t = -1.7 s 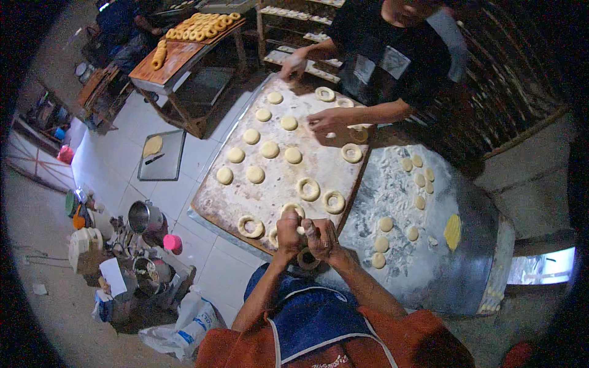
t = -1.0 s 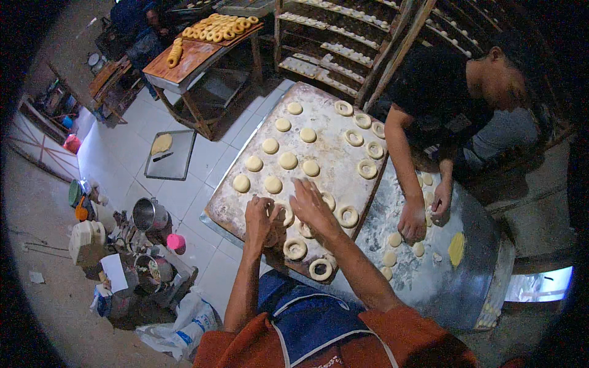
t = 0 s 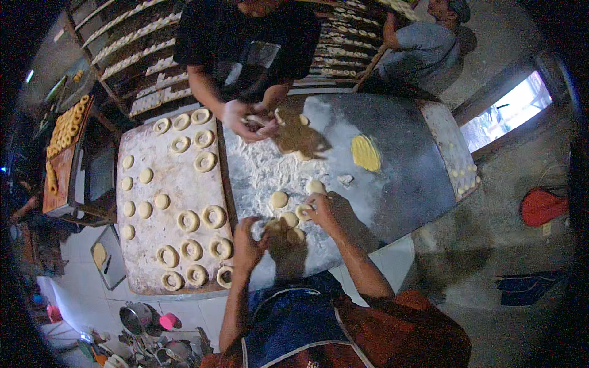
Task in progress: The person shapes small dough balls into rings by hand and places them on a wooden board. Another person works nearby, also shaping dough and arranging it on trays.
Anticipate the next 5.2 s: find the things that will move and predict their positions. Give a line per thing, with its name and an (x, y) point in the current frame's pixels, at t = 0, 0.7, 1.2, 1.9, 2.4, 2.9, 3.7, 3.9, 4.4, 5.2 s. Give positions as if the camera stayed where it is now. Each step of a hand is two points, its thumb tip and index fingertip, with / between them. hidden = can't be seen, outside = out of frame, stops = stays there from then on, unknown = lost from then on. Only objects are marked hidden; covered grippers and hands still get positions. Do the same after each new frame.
pale dough piece: (304, 212) (322, 211) (318, 218) (271, 228) (236, 234) (200, 251) (169, 235) (165, 228) stops
pale dough piece: (289, 220) (289, 220) (289, 220) (289, 220) (289, 220) (289, 220) (289, 220) (289, 220) (283, 218) (326, 212)
left hand: (265, 231)/(258, 220) (320, 211)/(319, 209) (312, 219)/(301, 210) (261, 206)/(267, 214) (216, 226)/(224, 230) (191, 239)/(195, 248) (167, 226)/(166, 225) (166, 224)/(159, 219) (278, 226)/(273, 223) (318, 216)/(307, 205)
right hand: (305, 213)/(308, 204) (321, 217)/(325, 194) (325, 203)/(314, 210) (272, 208)/(277, 219) (235, 224)/(236, 232) (201, 250)/(205, 245) (253, 246)/(251, 220) (297, 223)/(298, 209) (290, 222)/(293, 213) (324, 194)/(309, 191)

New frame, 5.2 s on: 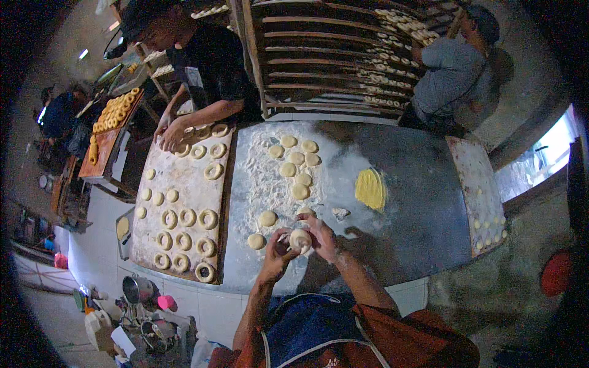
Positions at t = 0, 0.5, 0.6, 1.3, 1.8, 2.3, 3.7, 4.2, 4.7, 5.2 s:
pale dough piece: (300, 240) (279, 236) (273, 237) (212, 243) (167, 252) (155, 254) (148, 259) stops
pale dough piece: (275, 256) (275, 256) (275, 256) (275, 256) (275, 256) (275, 256) (295, 250) (272, 244) (235, 245) (203, 244)
left hand: (297, 243)/(290, 230) (265, 228)/(271, 226) (253, 230)/(262, 227) (206, 234)/(208, 240) (160, 248)/(168, 252) (146, 253)/(145, 253) (287, 249)/(289, 241) (263, 236)/(265, 237) (216, 231)/(226, 230) (193, 242)/(196, 238)
right hand: (307, 223)/(297, 218) (284, 228)/(282, 235) (278, 229)/(277, 234) (220, 242)/(217, 233) (168, 252)/(174, 250) (167, 262)/(164, 242) (295, 260)/(291, 238) (271, 229)/(271, 236) (236, 237)/(237, 239) (195, 250)/(197, 245)

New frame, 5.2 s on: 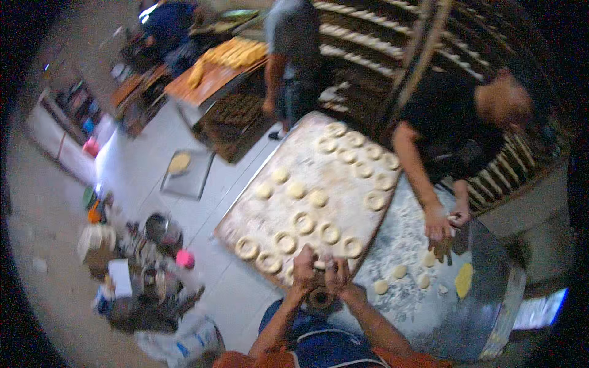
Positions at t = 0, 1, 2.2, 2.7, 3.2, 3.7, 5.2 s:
pale dough piece: (320, 263) (255, 224) (258, 228) stops
pale dough piece: (381, 287) (381, 287) (410, 290) (401, 281) (382, 281) (330, 262) (274, 211)
pale dough piece: (423, 281) (423, 281) (423, 281) (423, 281) (423, 281) (423, 281) (413, 268)
left hand: (306, 254)/(309, 250) (253, 220)/(244, 212) (410, 291)/(407, 282) (403, 276)/(397, 272) (370, 254)/(372, 256) (324, 246)/(322, 251) (375, 275)/(375, 260)
right hand: (314, 268)/(313, 262) (386, 293)/(392, 288) (426, 280)/(417, 279) (409, 276)/(404, 268) (379, 267)/(375, 261) (331, 263)/(331, 255) (407, 266)/(411, 262)

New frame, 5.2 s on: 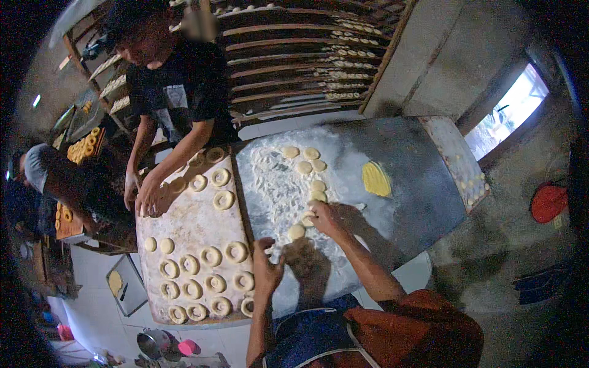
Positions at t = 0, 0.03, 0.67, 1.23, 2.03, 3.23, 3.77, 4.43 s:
pale dough piece: (308, 219) (314, 216) (334, 230) (341, 231) (250, 275) (158, 308) (163, 311) (163, 311)
pale dough piece: hidden hidden hidden hidden (304, 241) (304, 241) (312, 250) (323, 244)
left hand: (277, 253)/(265, 243) (284, 250)/(273, 240) (321, 230)/(319, 228) (317, 231)/(314, 227) (231, 267)/(245, 268) (153, 309)/(148, 309) (314, 252)/(310, 246) (314, 251)/(310, 249)
right hand: (309, 218)/(310, 212) (310, 216)/(311, 210) (324, 236)/(326, 215) (330, 211)/(325, 226) (248, 259)/(251, 259) (288, 261)/(283, 247) (317, 254)/(319, 235) (331, 229)/(322, 236)

